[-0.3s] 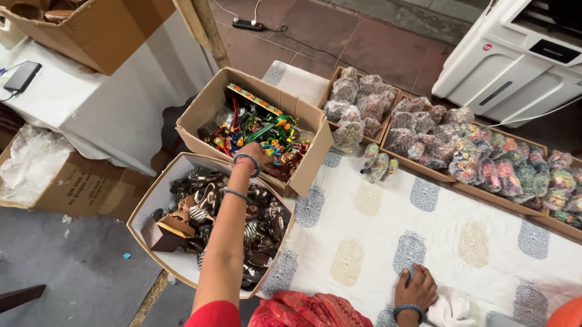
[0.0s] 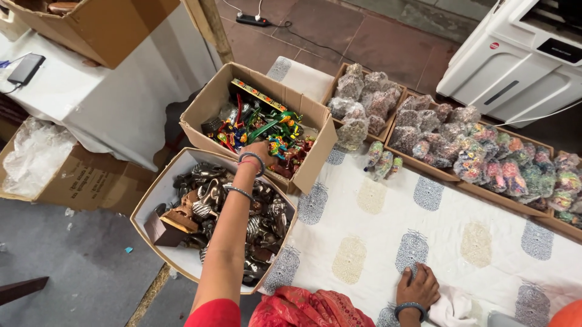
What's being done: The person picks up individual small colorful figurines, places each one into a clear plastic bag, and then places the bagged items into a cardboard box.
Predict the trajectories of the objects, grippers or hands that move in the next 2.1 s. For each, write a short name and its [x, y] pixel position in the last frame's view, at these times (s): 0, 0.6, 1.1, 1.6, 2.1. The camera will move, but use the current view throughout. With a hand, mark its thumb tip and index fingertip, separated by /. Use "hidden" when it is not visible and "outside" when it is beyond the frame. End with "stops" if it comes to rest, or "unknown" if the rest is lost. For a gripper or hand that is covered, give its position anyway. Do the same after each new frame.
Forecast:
small colorful figurine: hidden hidden [273, 150] [261, 131] hidden
left hand: [277, 161]/[267, 147] [271, 153]/[268, 139] [273, 152]/[276, 141] [264, 140]/[260, 127] [271, 157]/[274, 152]

